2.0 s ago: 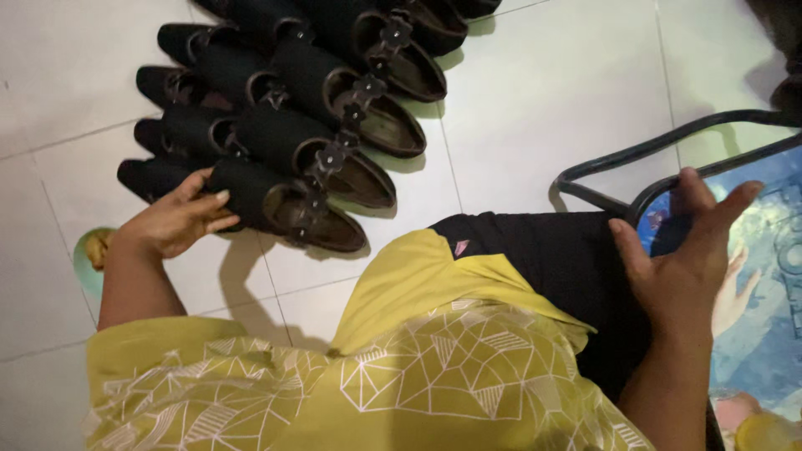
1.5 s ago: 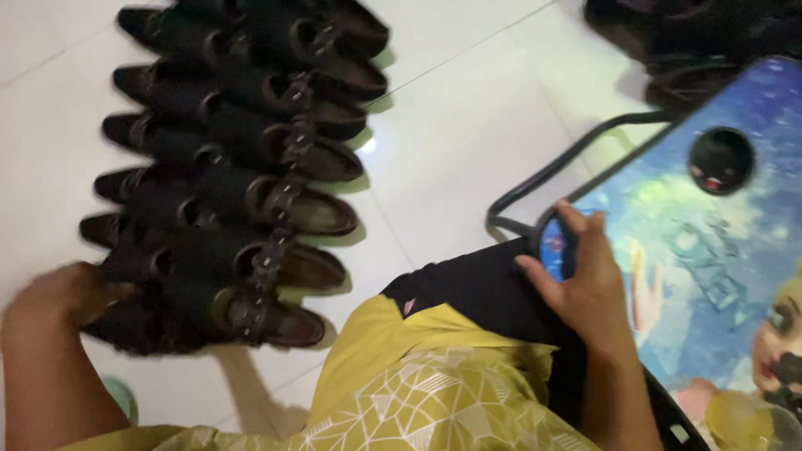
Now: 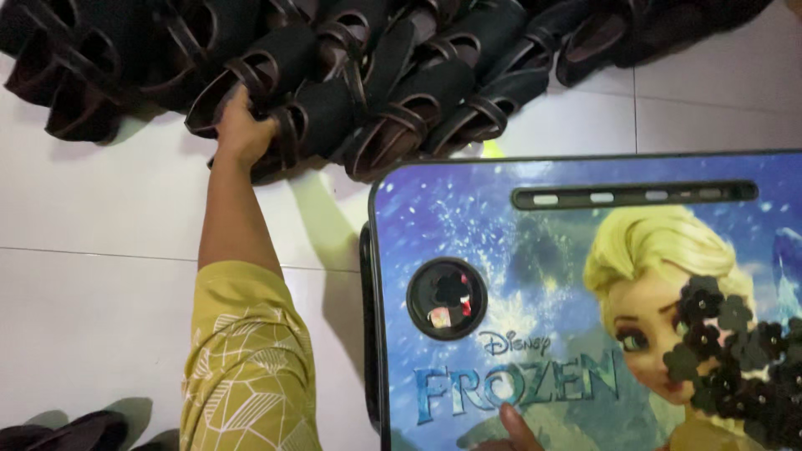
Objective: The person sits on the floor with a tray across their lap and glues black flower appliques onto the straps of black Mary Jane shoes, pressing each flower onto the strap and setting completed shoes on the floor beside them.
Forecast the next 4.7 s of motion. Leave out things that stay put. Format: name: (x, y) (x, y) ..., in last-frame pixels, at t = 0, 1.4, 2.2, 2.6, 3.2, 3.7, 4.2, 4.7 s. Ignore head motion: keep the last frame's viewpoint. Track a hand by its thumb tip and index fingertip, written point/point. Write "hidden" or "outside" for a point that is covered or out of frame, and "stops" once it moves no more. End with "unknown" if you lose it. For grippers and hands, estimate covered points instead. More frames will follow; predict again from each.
black Mary Jane shoe with brown trim: (298, 128) (547, 331) (566, 344) (566, 348) (611, 375) (606, 381) stops
black Mary Jane shoe with brown trim: (253, 78) (584, 283) (611, 294) (618, 287) (609, 291) stops
Frozen-print lap tray table: (614, 319) (614, 319) (594, 322) (572, 320) (605, 355) stops
black flower applique: hidden (740, 386) (740, 386) (740, 386) (740, 386) (740, 386) (740, 386) (761, 394)
left hand: (296, 103)/(256, 50) (604, 330)/(609, 296) (637, 341)/(643, 304) (645, 344)/(641, 306) (643, 425)/(702, 399) outside outside outside
right hand: outside/(505, 392) outside outside outside outside outside (793, 416)/outside (799, 422)/outside

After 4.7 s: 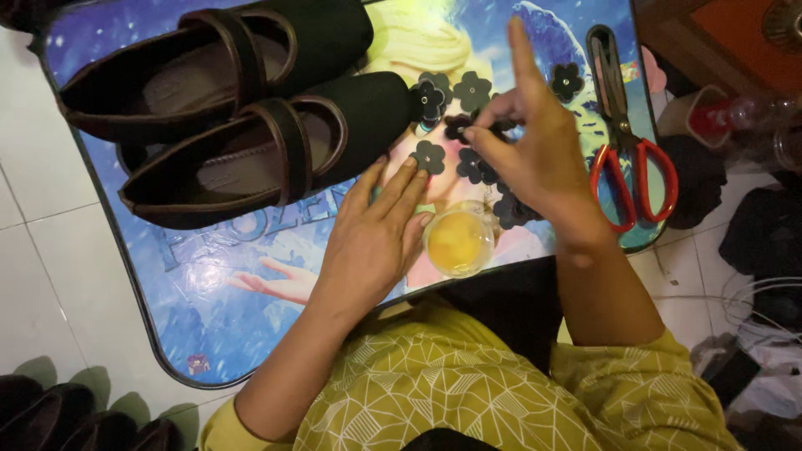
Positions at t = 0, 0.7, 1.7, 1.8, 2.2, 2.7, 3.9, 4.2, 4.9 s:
black flower applique: hidden hidden hidden hidden hidden (454, 118) (379, 252) (380, 251) (408, 249)
black flower applique: (427, 100) (476, 97) hidden hidden hidden hidden hidden hidden hidden
left hand: (425, 222)/(421, 172) (423, 225)/(423, 172) (424, 223)/(425, 168) (424, 224)/(425, 169) (424, 224)/(425, 170) (424, 224)/(425, 169) (369, 257)/(373, 240) (376, 257)/(363, 218) (390, 258)/(383, 215)
right hand: (468, 134)/(522, 22) (488, 100)/outside (462, 92)/outside (462, 90)/outside (479, 95)/outside (464, 116)/(452, 21) (435, 293)/(453, 241) (448, 293)/(463, 245) (473, 312)/(469, 288)

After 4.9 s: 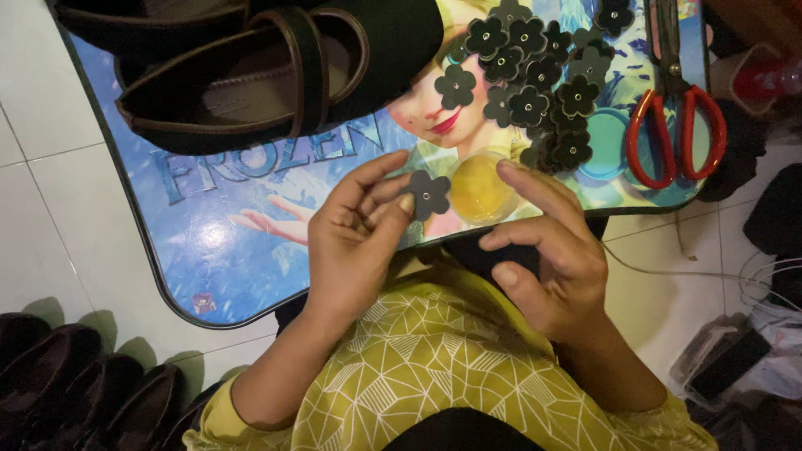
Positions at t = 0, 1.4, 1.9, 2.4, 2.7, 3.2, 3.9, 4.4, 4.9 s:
black Mary Jane shoe with brown trim: (282, 73) (282, 73) (282, 73) (282, 73) (282, 73) (282, 73) (282, 73) (289, 138) (241, 164)
black flower applique: (426, 195) (428, 202) (420, 200) (438, 211) (439, 209) (437, 213) (433, 181) (346, 218) (300, 218)
left hand: (406, 204)/(401, 158) (402, 211)/(387, 152) (395, 208)/(388, 159) (412, 214)/(407, 165) (412, 216)/(405, 158) (409, 216)/(396, 151) (344, 157)/(304, 94) (308, 205)/(282, 193) (318, 272)/(266, 208)
right hand: (494, 260)/(491, 236) (500, 239)/(473, 218) (457, 237)/(497, 219) (474, 239)/(454, 209) (471, 245)/(444, 216) (501, 230)/(476, 204) (463, 186)/(503, 103) (379, 220)/(373, 129) (331, 212)/(315, 124)

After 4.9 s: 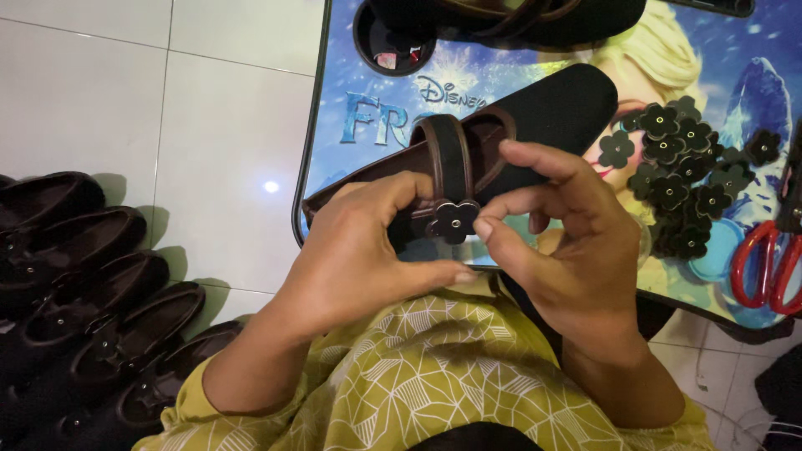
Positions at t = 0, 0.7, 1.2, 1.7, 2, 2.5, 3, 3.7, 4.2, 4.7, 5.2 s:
black Mary Jane shoe with brown trim: (457, 160) (461, 155) (458, 147) (458, 158) (468, 171) (472, 174) (469, 173) (433, 192) (394, 134) (412, 156) (432, 159)
black flower applique: (455, 222) (456, 207) (445, 192) (456, 165) (474, 203) (472, 211) (465, 212) (426, 234) (423, 216) (421, 197) (464, 207)
black flower applique: hidden hidden hidden hidden hidden hidden hidden hidden hidden (754, 162) (623, 288)
left hand: (467, 275)/(439, 202) (463, 220)/(434, 208) (456, 195)/(437, 194) (464, 170)/(437, 167) (476, 220)/(453, 203) (479, 220)/(447, 212) (470, 216)/(441, 211) (438, 241)/(413, 230) (412, 183)/(396, 162) (419, 210)/(389, 188) (590, 286)/(618, 285)
right hand: (484, 228)/(515, 152) (482, 220)/(518, 144) (483, 217)/(524, 139) (546, 268)/(589, 212) (518, 261)/(572, 207) (495, 229)/(545, 183) (486, 230)/(536, 181) (734, 266)/outside (724, 164)/outside (769, 163)/outside (643, 288)/(707, 211)

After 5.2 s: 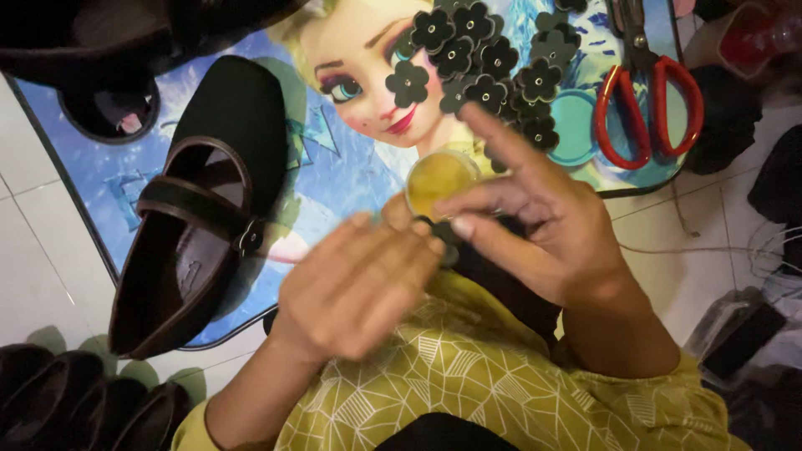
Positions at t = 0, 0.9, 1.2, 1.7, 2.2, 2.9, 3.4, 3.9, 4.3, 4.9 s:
black flower applique: (251, 238) (251, 238) (251, 238) (251, 238) (251, 238) (251, 238) (251, 238) (251, 238) (215, 211) (138, 152)
black flower applique: (439, 241) (380, 221) (385, 224) (406, 245) (403, 253) (398, 248) (399, 257) (403, 252) (411, 243) (481, 225)
left hand: (414, 251)/(428, 242) (374, 230)/(362, 207) (371, 229)/(365, 207) (384, 255)/(387, 207) (380, 259)/(372, 199) (375, 254)/(358, 198) (369, 262)/(356, 204) (333, 283)/(322, 222) (216, 227)/(203, 182) (194, 239)/(165, 226)
right hand: (463, 227)/(479, 115) (434, 262)/(465, 210) (433, 272)/(464, 222) (449, 263)/(416, 241) (452, 259)/(420, 241) (446, 282)/(407, 258) (454, 256)/(443, 252) (446, 248)/(432, 246) (445, 248)/(478, 192) (508, 230)/(570, 188)

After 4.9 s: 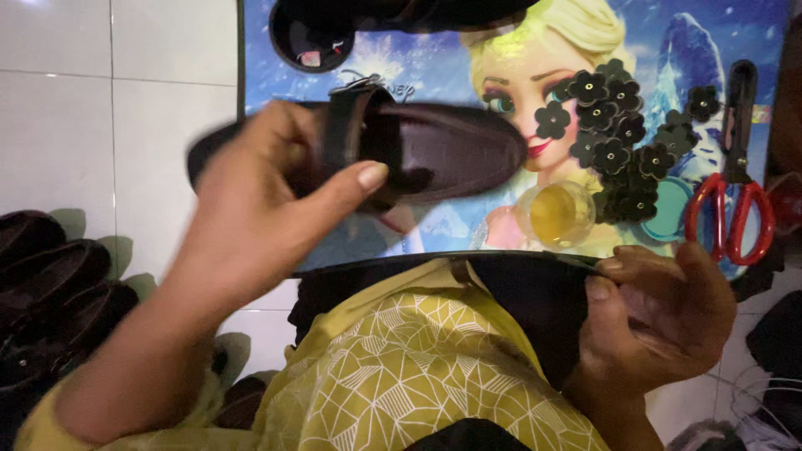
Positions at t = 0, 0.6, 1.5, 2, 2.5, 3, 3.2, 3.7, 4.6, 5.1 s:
black Mary Jane shoe with brown trim: (357, 153) (362, 154) (372, 206) (372, 204) (380, 214) (368, 190) (366, 190) (362, 193) (312, 201) (309, 204)
black flower applique: (360, 86) hidden hidden hidden (368, 168) (355, 141) (353, 141) (352, 142) (306, 150) (302, 154)
black flower applique: (576, 263) (435, 249) (408, 226) (402, 225) (402, 245) (402, 231) (402, 229) (396, 234) hidden hidden
left hand: (376, 174)/(337, 155) (365, 213)/(350, 200) (396, 254)/(366, 226) (388, 235)/(361, 229) (393, 258)/(371, 251) (393, 244)/(356, 230) (397, 229)/(360, 234) (398, 244)/(368, 224) (348, 236)/(328, 214) (342, 235)/(328, 212)
right hand: (599, 275)/(680, 256) (466, 257)/(502, 179) (432, 224)/(448, 146) (425, 221)/(445, 145) (428, 249)/(453, 173) (444, 284)/(459, 229) (447, 287)/(460, 235) (477, 285)/(503, 234) (699, 144)/(795, 75) (688, 132)/(779, 62)

